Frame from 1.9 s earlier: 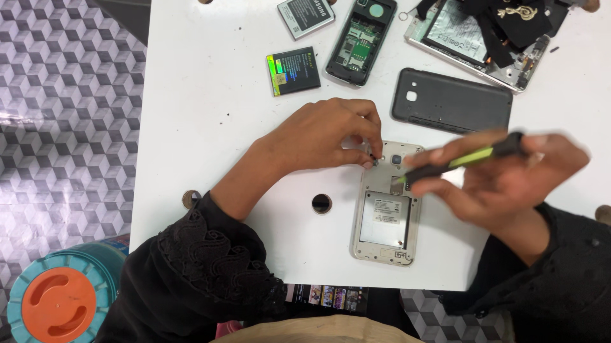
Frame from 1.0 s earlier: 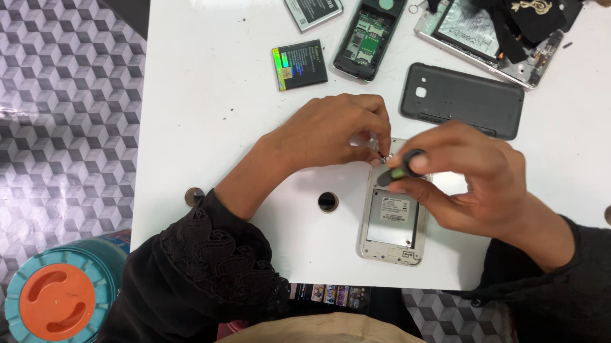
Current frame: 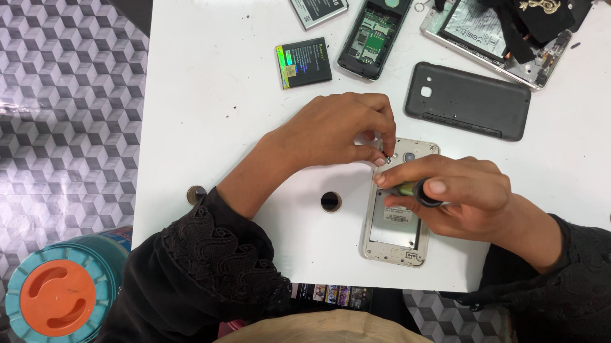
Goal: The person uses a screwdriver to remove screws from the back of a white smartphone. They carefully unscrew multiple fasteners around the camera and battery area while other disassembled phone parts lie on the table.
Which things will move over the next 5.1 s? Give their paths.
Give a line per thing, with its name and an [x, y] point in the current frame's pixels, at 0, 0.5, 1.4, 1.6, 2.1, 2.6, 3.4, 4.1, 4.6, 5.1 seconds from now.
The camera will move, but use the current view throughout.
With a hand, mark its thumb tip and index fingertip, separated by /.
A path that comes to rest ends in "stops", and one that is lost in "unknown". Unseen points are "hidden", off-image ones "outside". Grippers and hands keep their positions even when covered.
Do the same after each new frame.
green and black screwdriver: [409, 191] [417, 193] [497, 130] [496, 129] [491, 131] [492, 132] [490, 126] stops
right hand: [390, 205]/[418, 171] [397, 209]/[421, 172] [462, 142]/[537, 99] [459, 138]/[529, 98] [459, 139]/[524, 101] [458, 143]/[521, 98] [461, 144]/[513, 96] [474, 144]/[514, 102] [470, 143]/[518, 95] [468, 147]/[522, 100]

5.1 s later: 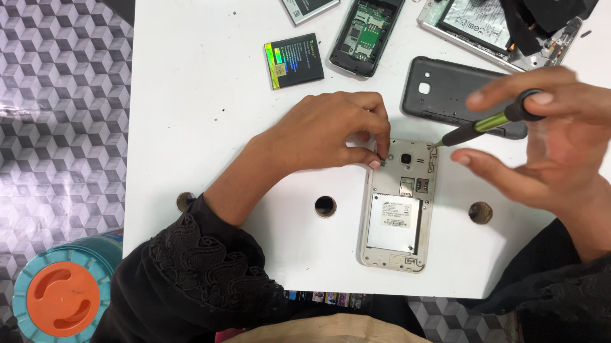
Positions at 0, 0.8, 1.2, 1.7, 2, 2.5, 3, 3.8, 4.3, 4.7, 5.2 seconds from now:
green and black screwdriver: [488, 124] [479, 126] [484, 125] [497, 127] [486, 129] [490, 130] [481, 133] [505, 124] [530, 47] [530, 49] [524, 66]
left hand: [376, 172]/[375, 159] [374, 170]/[374, 158] [374, 170]/[372, 159] [374, 169]/[374, 159] [374, 168]/[373, 159] [375, 170]/[374, 160] [375, 168]/[374, 158] [376, 169]/[376, 157] [376, 158]/[384, 144] [378, 154]/[387, 144] [379, 149]/[387, 144]
right hand: [468, 145]/[524, 96] [462, 148]/[498, 107] [463, 145]/[522, 103] [470, 142]/[536, 98] [463, 144]/[519, 100] [470, 149]/[525, 107] [452, 160]/[506, 115] [475, 138]/[535, 89] [497, 75]/[586, 8] [469, 99]/[472, 85] [481, 87]/[521, 101]

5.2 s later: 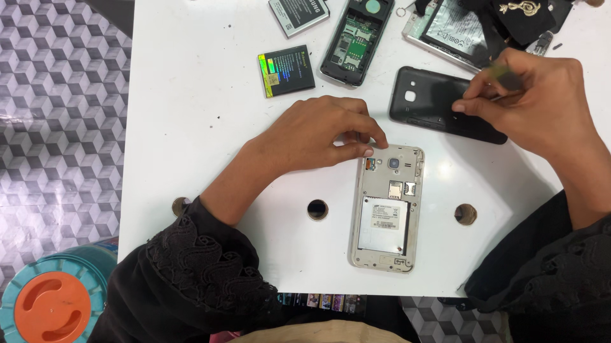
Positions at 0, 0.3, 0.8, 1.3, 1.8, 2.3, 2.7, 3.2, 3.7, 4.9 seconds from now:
green and black screwdriver: [503, 76] [572, 55] [488, 95] [450, 136] [448, 141] [445, 160] [449, 167] [447, 159] [452, 161] [453, 129]
left hand: [370, 154]/[378, 149] [368, 153]/[376, 149] [375, 176]/[378, 151] [375, 174]/[379, 152] [375, 173]/[378, 152] [375, 173]/[377, 151] [376, 174]/[381, 152] [375, 173]/[377, 151] [377, 172]/[377, 150] [381, 170]/[375, 154]
right hand: [465, 96]/[501, 109] [540, 53]/[510, 93] [436, 133]/[520, 48] [414, 165]/[494, 100] [410, 166]/[488, 107] [418, 176]/[478, 128] [429, 183]/[478, 146] [411, 177]/[476, 127] [420, 176]/[474, 128] [424, 159]/[476, 91]

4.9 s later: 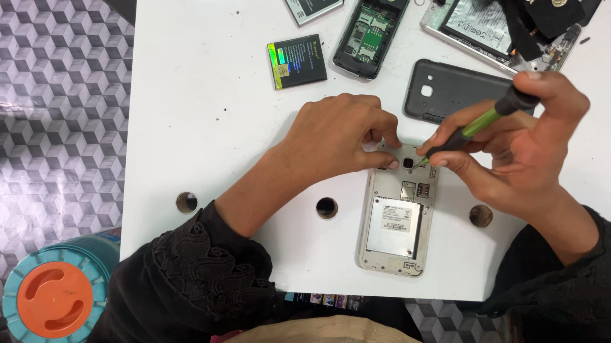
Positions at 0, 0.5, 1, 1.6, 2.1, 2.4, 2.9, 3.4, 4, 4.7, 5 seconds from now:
green and black screwdriver: [475, 127] [473, 106] [476, 124] [467, 112] [474, 211] [491, 119] [496, 134] [503, 197] [494, 226] [493, 227] [444, 208]
right hand: [440, 157]/[506, 86] [437, 137]/[507, 52] [444, 151]/[516, 79] [442, 120]/[504, 67] [468, 225]/[454, 174] [462, 143]/[523, 78] [459, 154]/[525, 94] [454, 192]/[475, 190] [441, 207]/[461, 211] [457, 209]/[464, 210] [428, 196]/[416, 176]

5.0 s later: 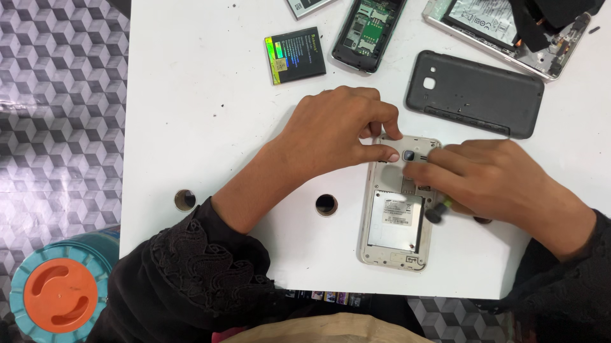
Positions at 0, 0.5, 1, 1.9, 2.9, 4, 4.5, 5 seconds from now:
green and black screwdriver: [446, 204] [448, 186] [531, 146] [441, 198] [513, 149] [457, 96] [517, 145] [518, 152]
white smartphone with open back: [399, 203] [403, 202] [403, 201] [405, 201] [406, 190] [406, 180] stops
left hand: [396, 163]/[388, 141] [398, 162]/[390, 139] [399, 161]/[391, 140] [400, 162]/[392, 139] [398, 198]/[391, 124] [409, 159]/[410, 112] [406, 156]/[406, 109] [403, 177]/[404, 106]
right hand: [429, 192]/[417, 172] [437, 180]/[426, 168] [481, 149]/[481, 135] [429, 216]/[434, 189] [503, 162]/[495, 143] [431, 148]/[450, 106] [504, 166]/[498, 144] [497, 163]/[493, 166]

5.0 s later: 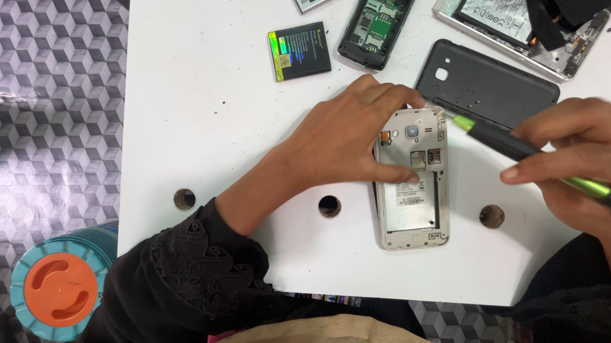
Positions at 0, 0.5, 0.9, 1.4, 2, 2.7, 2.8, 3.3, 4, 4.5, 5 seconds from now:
green and black screwdriver: [530, 155] [524, 155] [527, 168] [526, 177] [513, 191] [517, 164] [520, 174] [515, 165] [510, 176] [522, 172] [522, 167]
right hand: [507, 165]/[504, 169] [489, 171]/[497, 155] [497, 180]/[505, 162] [487, 195]/[494, 170] [491, 209]/[519, 180] [498, 186]/[561, 149] [513, 190]/[553, 154] [495, 188]/[552, 143] [493, 197]/[537, 159] [500, 193]/[515, 173] [503, 181]/[519, 151]

